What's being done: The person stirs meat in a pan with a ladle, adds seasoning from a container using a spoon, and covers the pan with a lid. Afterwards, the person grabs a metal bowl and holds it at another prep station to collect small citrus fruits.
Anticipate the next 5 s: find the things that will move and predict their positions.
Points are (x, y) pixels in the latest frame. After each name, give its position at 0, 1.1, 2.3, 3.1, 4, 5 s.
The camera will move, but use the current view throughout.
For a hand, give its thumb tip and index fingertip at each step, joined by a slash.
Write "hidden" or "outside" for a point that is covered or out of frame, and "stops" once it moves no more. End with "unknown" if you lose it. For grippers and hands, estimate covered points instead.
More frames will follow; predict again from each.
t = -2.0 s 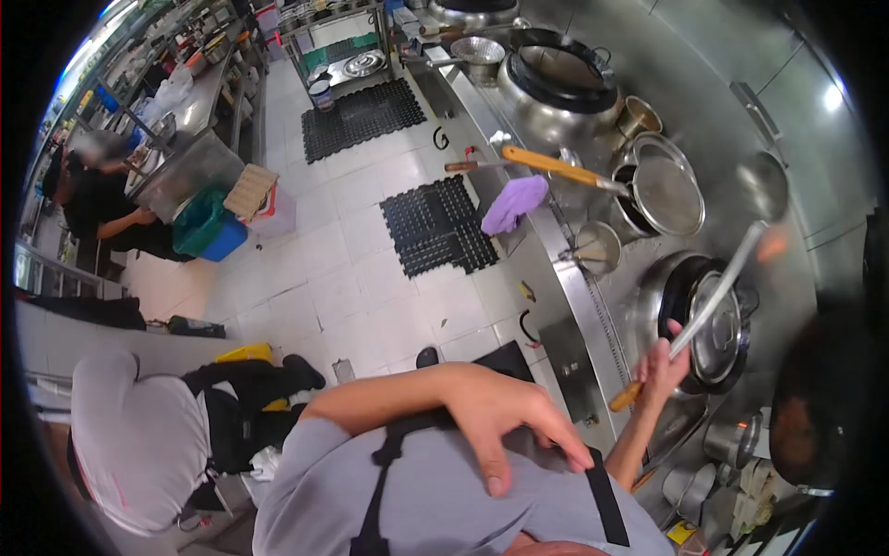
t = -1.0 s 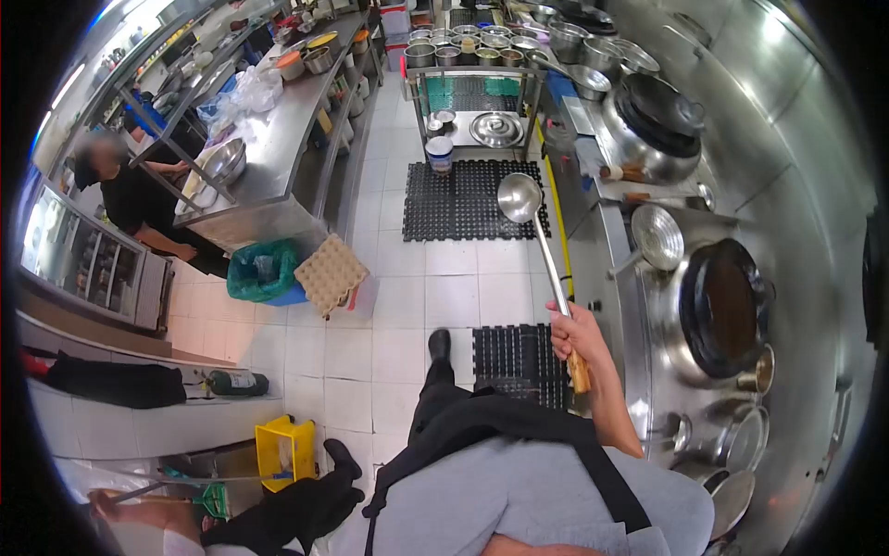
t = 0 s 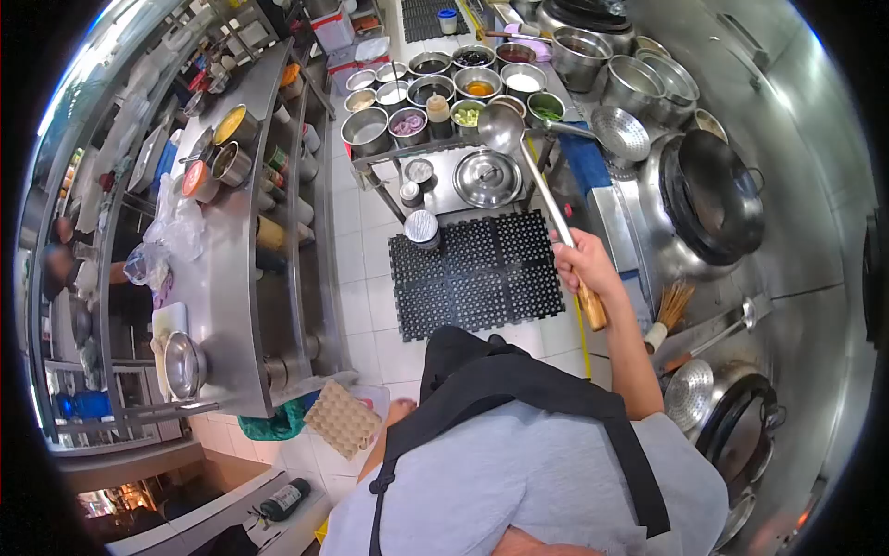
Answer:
long steel ladle with wooden handle: (547, 199) (455, 82) (442, 78) (447, 76) (621, 400) outside
left hand: (416, 400)/(416, 397) (405, 248)/(406, 251) (393, 242)/(394, 245) (405, 239)/(407, 243) (470, 299)/(468, 302) (569, 492)/(568, 489)
right hand: (555, 249)/(552, 240) (463, 104)/(466, 105) (450, 99)/(452, 103) (462, 95)/(449, 96) (580, 452)/(579, 429) outside

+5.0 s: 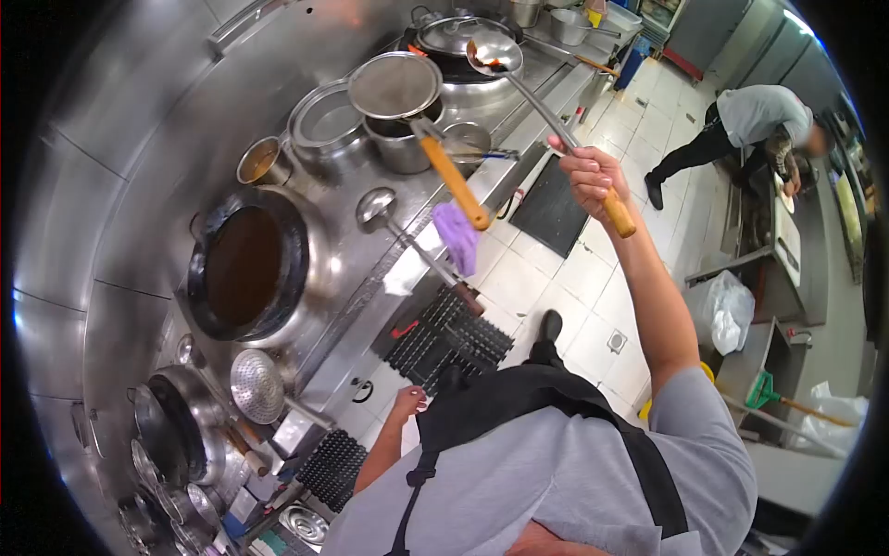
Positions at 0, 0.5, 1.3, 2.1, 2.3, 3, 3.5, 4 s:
long steel ladle with wooden handle: (547, 117) (598, 80) (595, 22) outside (520, 3) outside (516, 6) (526, 9)
round steel wok lid: (458, 35) (458, 35) (467, 39) (449, 20) (476, 55) (488, 61) (494, 56) (496, 58)
left hand: (423, 390)/(423, 388) (529, 324)/(529, 327) (475, 23)/(471, 18) outside (502, 26)/(487, 31) (507, 36)/(496, 36) (511, 30)/(503, 32) (513, 33)/(504, 35)
right hand: (581, 147)/(554, 139) (626, 104)/(612, 98) (621, 36)/(609, 36) (564, 8)/(554, 10) (541, 12)/(535, 13) (545, 8)/(542, 12) (540, 14)/(529, 12) (539, 12)/(536, 14)

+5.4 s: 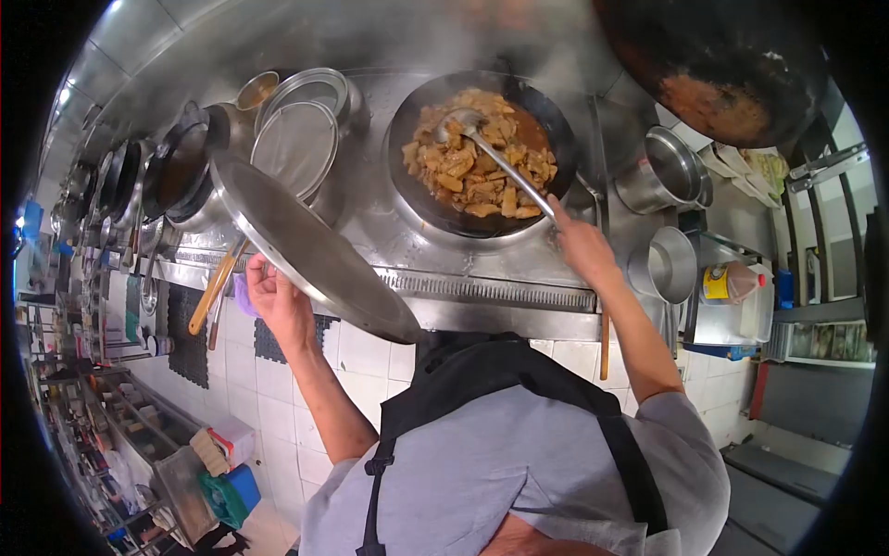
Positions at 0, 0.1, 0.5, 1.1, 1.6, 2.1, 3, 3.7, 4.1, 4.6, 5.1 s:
long steel ladle with wooden handle: (514, 175) (520, 167) (523, 166) (549, 170) (584, 266) (535, 250) (498, 163) (558, 169) (565, 224) (520, 234) (579, 239)
round steel wok lid: (314, 250) (312, 256) (323, 246) (324, 239) (324, 232) (329, 236) (332, 237) (321, 241) (295, 259) (322, 247) (322, 245)
left hand: (285, 261)/(270, 250) (283, 265)/(268, 254) (292, 256)/(274, 244) (299, 247)/(281, 231) (299, 241)/(280, 225) (304, 245)/(284, 226) (308, 248)/(285, 230) (279, 253)/(276, 235) (279, 296)/(277, 281) (278, 252)/(278, 233) (283, 253)/(281, 236)
right hand: (567, 237)/(555, 200) (577, 227)/(563, 189) (566, 214)/(552, 177) (572, 225)/(575, 189) (630, 332)/(626, 293) (574, 320)/(570, 279) (515, 203)/(517, 174) (567, 219)/(574, 185) (589, 304)/(591, 267) (548, 300)/(549, 258) (580, 297)/(591, 267)

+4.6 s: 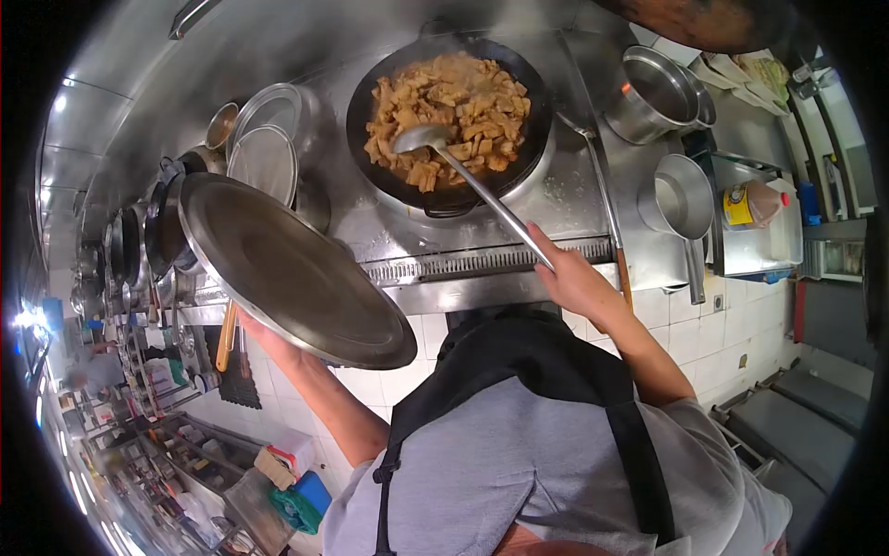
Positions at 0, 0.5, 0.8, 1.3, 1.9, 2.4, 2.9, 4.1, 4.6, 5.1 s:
long steel ladle with wooden handle: (495, 203) (566, 191) (572, 189) (546, 153) (595, 157) (578, 182) (584, 170) (528, 217) (517, 226) (494, 97)
round steel wok lid: (294, 271) (294, 270) (297, 257) (293, 269) (285, 281) (292, 273) (296, 269) (301, 266) (311, 269) (317, 268)
left hand: (255, 290)/(252, 271) (259, 290)/(255, 273) (273, 272)/(256, 259) (257, 289)/(247, 271) (282, 326)/(275, 301) (284, 314)/(272, 293) (265, 295)/(257, 278) (275, 282)/(258, 271) (278, 282)/(266, 271) (282, 284)/(269, 273)
right hand: (541, 268)/(533, 221) (579, 256)/(586, 220) (593, 258)/(597, 219) (572, 215)/(576, 174) (594, 231)/(600, 197) (589, 254)/(592, 218) (590, 243)/(597, 208) (570, 272)/(564, 235) (572, 272)/(541, 258) (520, 143)/(519, 103)

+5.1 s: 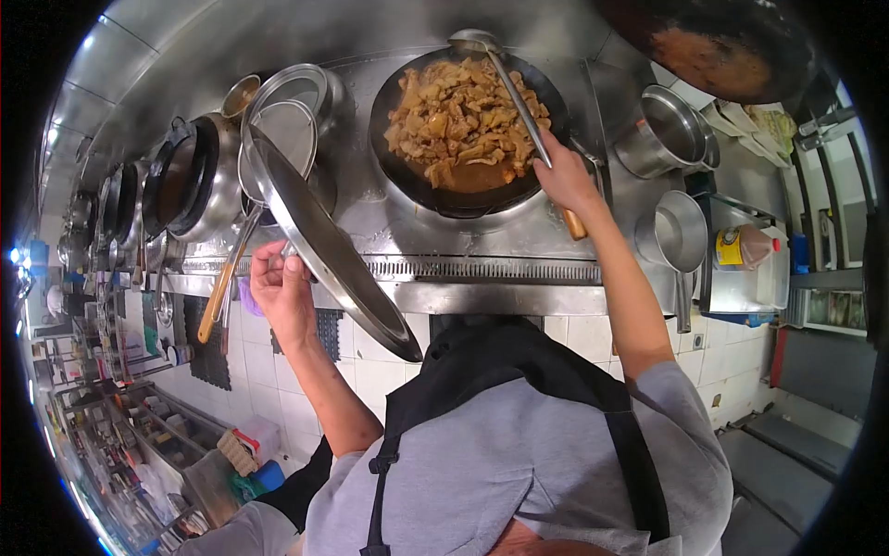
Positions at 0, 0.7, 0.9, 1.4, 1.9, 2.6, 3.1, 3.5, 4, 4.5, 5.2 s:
long steel ladle with wooden handle: (522, 111) (479, 109) (490, 140) (547, 149) (559, 169) (612, 254) (583, 279) (588, 266) (588, 255) hidden hidden
round steel wok lid: (331, 245) (332, 243) (332, 247) (331, 245) (345, 233) (415, 180) (470, 132) (467, 130) (450, 124) stops
left hand: (293, 254)/(280, 241) (294, 255)/(283, 243) (294, 259)/(282, 247) (292, 259)/(282, 244) (312, 235)/(303, 222) (379, 166)/(370, 155) (495, 107)/(483, 96) (494, 108)/(488, 88) (389, 405)/(391, 402) (402, 433)/(408, 435) (324, 480)/(325, 479)
right hand: (540, 158)/(545, 121) (524, 162)/(510, 124) (530, 192)/(517, 152) (558, 201)/(566, 167) (575, 229)/(583, 191) (600, 324)/(606, 308) (580, 337)/(592, 317) (582, 320)/(595, 299) (579, 314)/(588, 288) (371, 353)/(350, 338) (260, 402)/(257, 392)

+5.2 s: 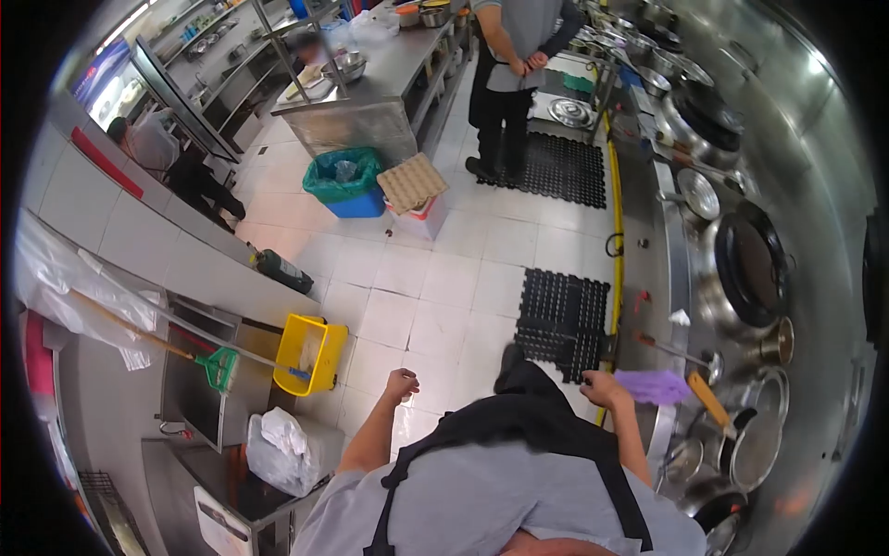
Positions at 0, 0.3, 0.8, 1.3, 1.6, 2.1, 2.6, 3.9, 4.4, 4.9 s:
left hand: (417, 382)/(416, 377) (408, 343)/(407, 343) (394, 290)/(395, 291) (363, 107)/(362, 107) (378, 81)/(374, 78) (397, 68)/(389, 63) (398, 54)/(395, 52) stops
right hand: (582, 390)/(585, 375) (566, 259)/(567, 251) (453, 16)/(452, 2) (416, 24)/(414, 15) (399, 24)/(397, 17) (434, 34)/(432, 26) (464, 76)/(469, 73) (428, 61)/(428, 62) (438, 71)/(432, 76) (455, 88)/(452, 97)

